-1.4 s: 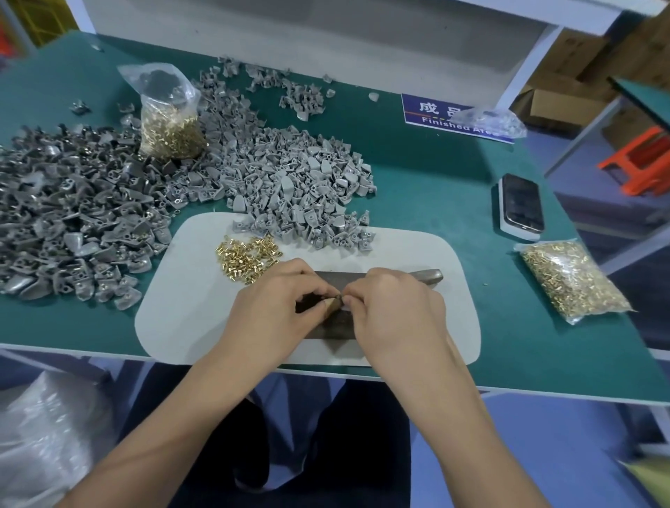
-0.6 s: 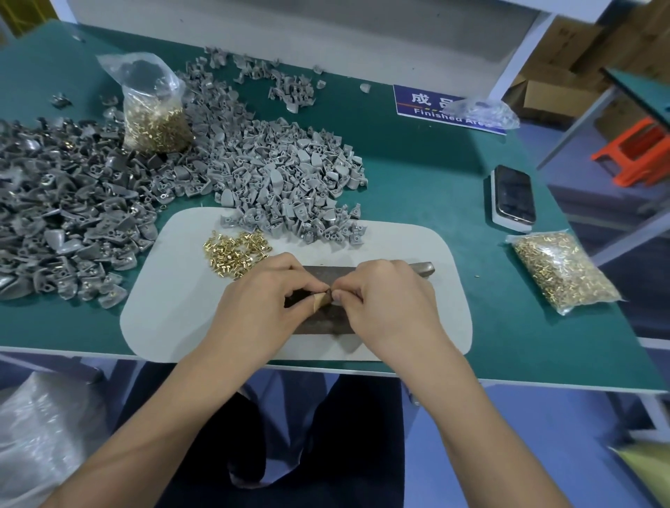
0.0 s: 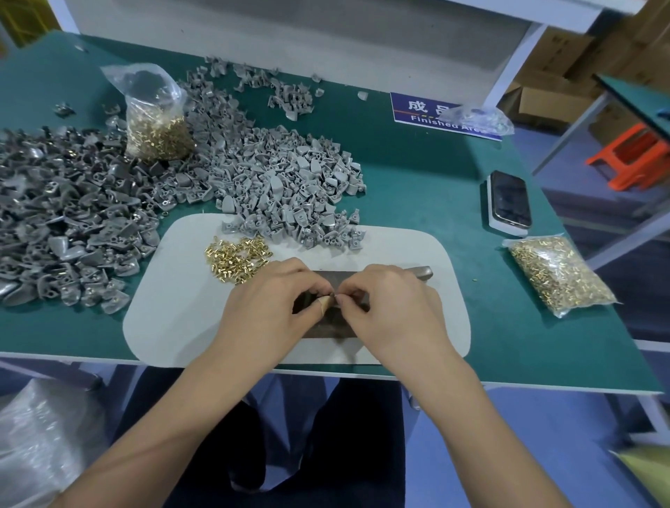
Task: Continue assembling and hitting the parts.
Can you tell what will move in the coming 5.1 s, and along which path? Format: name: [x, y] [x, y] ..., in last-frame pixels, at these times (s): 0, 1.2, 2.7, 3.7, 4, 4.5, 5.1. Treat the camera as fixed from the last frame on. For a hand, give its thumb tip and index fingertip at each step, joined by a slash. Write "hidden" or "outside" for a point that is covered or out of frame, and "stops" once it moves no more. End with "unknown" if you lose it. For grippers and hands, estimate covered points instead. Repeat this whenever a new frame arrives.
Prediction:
wooden-handled hammer: [418, 273] [418, 273] [415, 273] [371, 274] [368, 275] [386, 258] [391, 264]
right hand: [339, 289]/[337, 293] [337, 289]/[337, 296] [435, 301]/[439, 307] [382, 292]/[376, 280] [382, 292]/[375, 280] [398, 282]/[395, 258] [402, 289]/[402, 262]

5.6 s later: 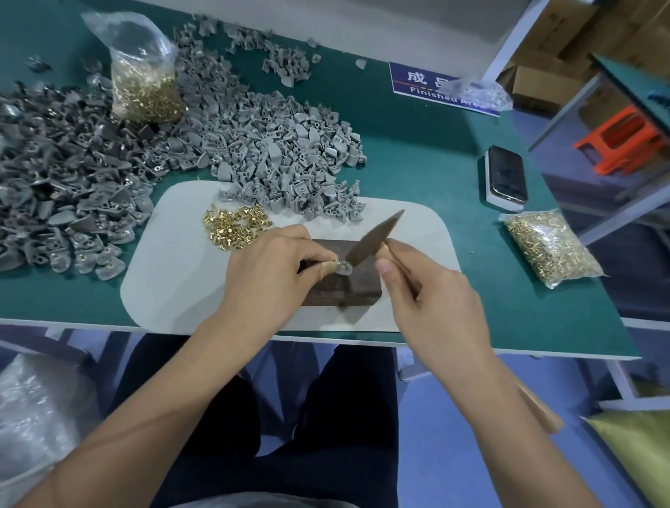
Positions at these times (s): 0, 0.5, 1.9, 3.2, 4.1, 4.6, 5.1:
wooden-handled hammer: [377, 240] [415, 243] stops
small grey plastic clip: [342, 268] [344, 266] [106, 296] hidden hidden hidden hidden
small grey plastic clip: hidden hidden hidden hidden [315, 213] [294, 216] [280, 227]
left hand: [337, 263]/[336, 255] [336, 261]/[335, 258] [103, 308]/[94, 301] [212, 242]/[213, 247] [322, 212]/[318, 200] [286, 221]/[293, 210] [268, 239]/[280, 221]
right hand: [386, 261]/[382, 245] [422, 278]/[407, 259] [110, 289]/[109, 290] [263, 210]/[249, 204] [324, 214]/[323, 231] [320, 218]/[313, 214] [307, 220]/[302, 223]

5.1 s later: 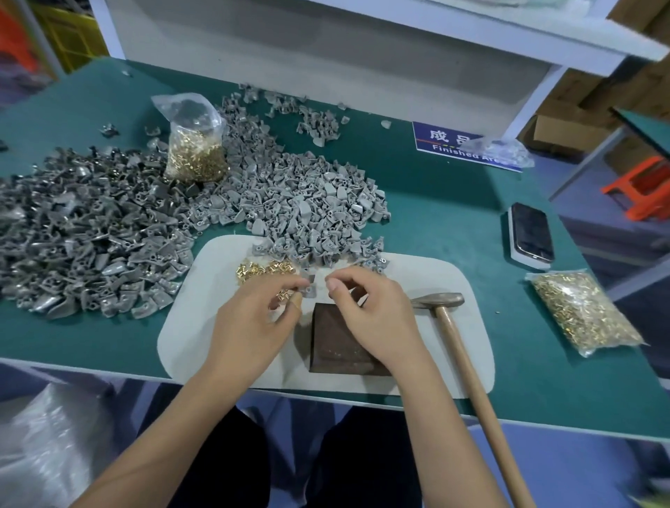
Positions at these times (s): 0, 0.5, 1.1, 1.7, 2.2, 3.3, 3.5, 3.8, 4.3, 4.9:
small grey plastic clip: [308, 286] [232, 279] [246, 284] [268, 290] [358, 331] [359, 338] stops
left hand: [296, 297]/[308, 281] [220, 279]/[224, 272] [241, 284]/[242, 278] [261, 294]/[261, 281] [357, 332]/[358, 325] stops
right hand: [334, 280]/[329, 282] [301, 282]/[294, 278] [303, 283]/[301, 295] [303, 286]/[295, 275] [365, 330]/[364, 334] [364, 332]/[358, 335] [364, 337]/[358, 335] [366, 331]/[359, 336] [369, 336]/[359, 343] [428, 305]/[428, 308]

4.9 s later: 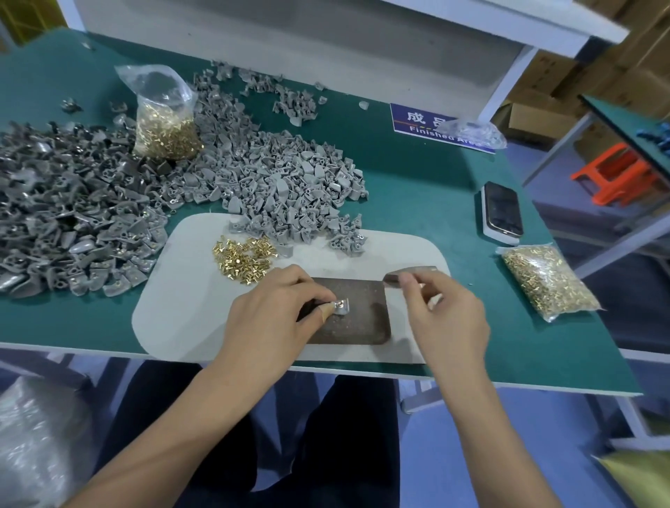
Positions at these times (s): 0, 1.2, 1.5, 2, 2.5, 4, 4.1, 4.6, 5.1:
wooden-handled hammer: [415, 275] [368, 263] [375, 259] [380, 270] [416, 274] stops
small grey plastic clip: hidden hidden hidden hidden hidden hidden hidden [284, 243] [278, 265]
left hand: [333, 305]/[334, 300] [333, 303]/[334, 298] [333, 303]/[332, 298] [334, 304]/[332, 296] [335, 301]/[333, 298] [137, 315]/[136, 303] [163, 303]/[159, 306] [289, 245]/[287, 236] [282, 269]/[278, 267]
right hand: [402, 274]/[403, 278] [389, 287]/[380, 266] [392, 282]/[385, 262] [395, 289]/[387, 270] [415, 293]/[402, 278] [151, 269]/[149, 275] [202, 248]/[200, 253] [328, 246]/[322, 255] [320, 244]/[318, 259]

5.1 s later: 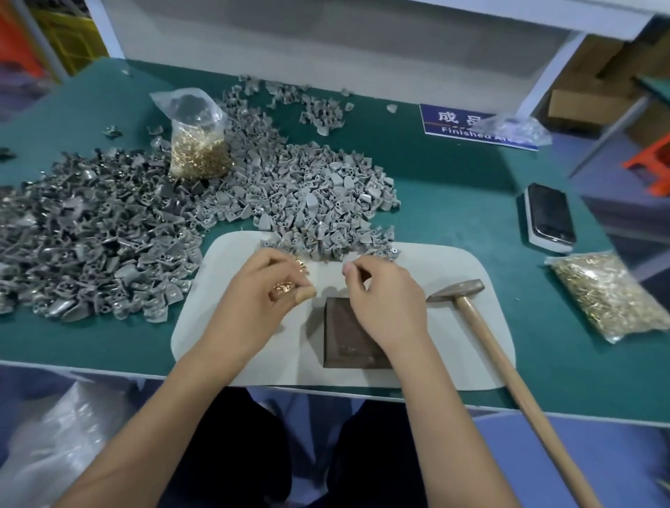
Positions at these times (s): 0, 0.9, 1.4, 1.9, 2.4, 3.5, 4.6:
small grey plastic clip: [310, 287] [261, 278] [362, 317] [375, 331] [377, 332] [375, 331] [371, 331]
left hand: [314, 290]/[311, 288] [259, 276]/[257, 256] [353, 314]/[354, 308] [370, 331]/[371, 325] [367, 333]/[372, 327] [370, 337]/[371, 327] [364, 336]/[365, 335]
right hand: [352, 262]/[351, 277] [318, 260]/[314, 262] [392, 302]/[386, 297] [383, 329]/[378, 325] [379, 323]/[371, 327] [377, 326]/[377, 322] [379, 327]/[375, 332]

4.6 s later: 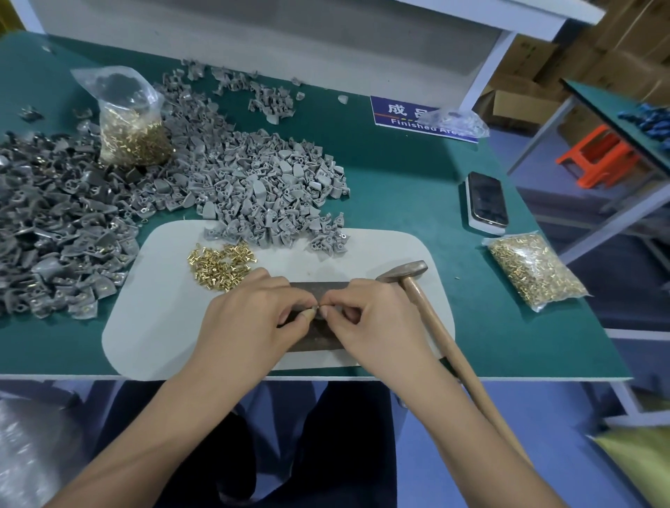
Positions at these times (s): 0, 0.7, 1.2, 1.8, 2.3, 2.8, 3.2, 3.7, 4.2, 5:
wooden-handled hammer: [404, 272] [404, 274] [398, 254] [352, 281] [348, 284] [346, 284] [402, 276] stops
small grey plastic clip: [318, 312] [324, 309] [325, 309] [324, 311] [320, 309] [320, 309] [325, 309] [312, 310] [144, 320] hidden
left hand: [311, 318]/[312, 316] [312, 309]/[312, 314] [313, 308]/[312, 310] [317, 305]/[315, 302] [314, 304]/[314, 300] [313, 302]/[316, 297] [319, 303]/[317, 299] [302, 311]/[305, 304] [133, 323]/[133, 319] [138, 291]/[142, 288]
right hand: [325, 308]/[322, 313] [415, 292]/[420, 276] [410, 275]/[401, 286] [366, 303]/[358, 298] [360, 306]/[355, 297] [362, 303]/[355, 293] [425, 310]/[410, 282] [324, 309]/[318, 305] [158, 315]/[150, 317] [174, 264]/[177, 260]

